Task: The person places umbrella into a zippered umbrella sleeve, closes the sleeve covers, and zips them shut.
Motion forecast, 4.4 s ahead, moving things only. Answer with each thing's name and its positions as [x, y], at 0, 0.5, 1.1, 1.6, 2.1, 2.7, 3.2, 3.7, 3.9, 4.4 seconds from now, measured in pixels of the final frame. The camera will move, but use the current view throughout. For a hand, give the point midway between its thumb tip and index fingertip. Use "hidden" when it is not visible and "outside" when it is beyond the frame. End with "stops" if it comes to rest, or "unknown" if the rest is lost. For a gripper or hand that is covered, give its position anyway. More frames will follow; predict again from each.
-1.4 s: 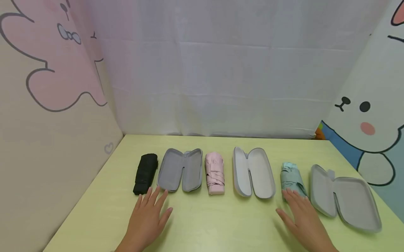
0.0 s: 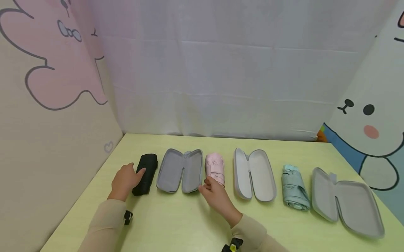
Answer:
black folded umbrella: [146, 174] [146, 174] [147, 173] [146, 171] [158, 163] [170, 168] [169, 170] [167, 170] stops
black zippered case with gray lining: [181, 171] [181, 171] [181, 171] [181, 171] [181, 171] [181, 171] [181, 170] [179, 170] [178, 171] [172, 170]
left hand: [137, 168] [140, 170] [144, 171] [144, 167] [155, 158] [168, 163] [167, 166] [164, 166] [159, 164] [157, 164]
right hand: [201, 182] [199, 181] [199, 181] [199, 182] [198, 182] [198, 183] [198, 183] [195, 180] [190, 177] [180, 179]

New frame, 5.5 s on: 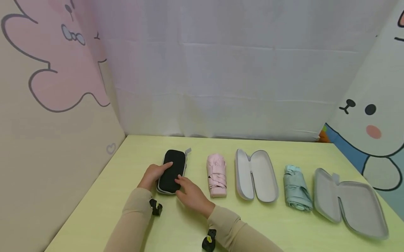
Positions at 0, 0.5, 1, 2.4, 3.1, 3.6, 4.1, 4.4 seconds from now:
black zippered case with gray lining: [172, 172] [173, 172] [179, 170] [180, 175] [177, 171] stops
left hand: [165, 167] [166, 168] [173, 165] [174, 169] [170, 166] stops
right hand: [175, 185] [180, 179] [194, 163] [194, 165] [192, 169] [192, 170] [192, 172] [193, 173]

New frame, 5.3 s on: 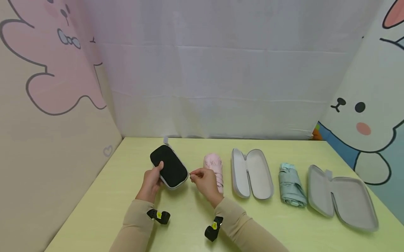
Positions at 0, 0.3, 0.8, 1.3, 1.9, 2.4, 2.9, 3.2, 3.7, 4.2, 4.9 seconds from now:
right hand: [190, 176] [190, 178] [190, 176] [192, 174] [193, 174] [190, 175] [189, 177] [188, 177] [194, 170] stops

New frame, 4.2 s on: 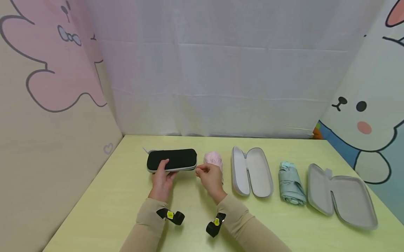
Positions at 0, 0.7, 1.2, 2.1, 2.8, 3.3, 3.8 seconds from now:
black zippered case with gray lining: [172, 160] [175, 159] [177, 157] [181, 158] [182, 158] [186, 158] [189, 163]
left hand: [165, 160] [168, 159] [166, 159] [164, 161] [166, 162] [172, 162] [182, 172]
right hand: [195, 170] [196, 168] [198, 166] [203, 164] [200, 165] [198, 165] [203, 162]

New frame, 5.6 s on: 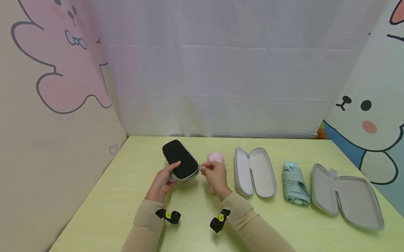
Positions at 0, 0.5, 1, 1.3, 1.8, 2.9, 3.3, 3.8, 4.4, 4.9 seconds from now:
black zippered case with gray lining: [181, 160] [179, 160] [178, 161] [176, 162] [178, 162] [173, 160] [173, 160] [174, 160] [171, 160] [171, 168]
left hand: [178, 164] [177, 163] [177, 162] [174, 164] [173, 163] [171, 160] [171, 160] [172, 161] [168, 159] [164, 165]
right hand: [200, 167] [200, 168] [199, 168] [201, 167] [203, 166] [197, 168] [196, 168] [193, 168] [187, 175] [192, 175]

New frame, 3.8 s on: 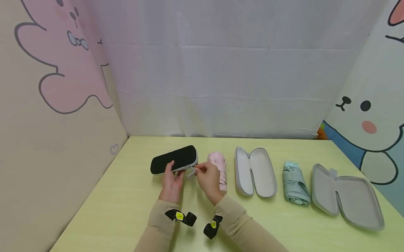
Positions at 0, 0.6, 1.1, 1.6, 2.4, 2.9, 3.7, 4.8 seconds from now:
black zippered case with gray lining: [175, 160] [172, 160] [172, 169] [171, 172] stops
pink folded umbrella: [217, 172] [217, 172] [217, 172] [217, 172] [217, 172] [217, 172] [218, 172] [226, 160]
left hand: [173, 161] [168, 159] [165, 165] [162, 168] [208, 166] [215, 172] [216, 171] [226, 159]
right hand: [194, 168] [188, 175] [193, 174] [195, 176] [240, 163] [273, 165] [272, 175] [271, 174]

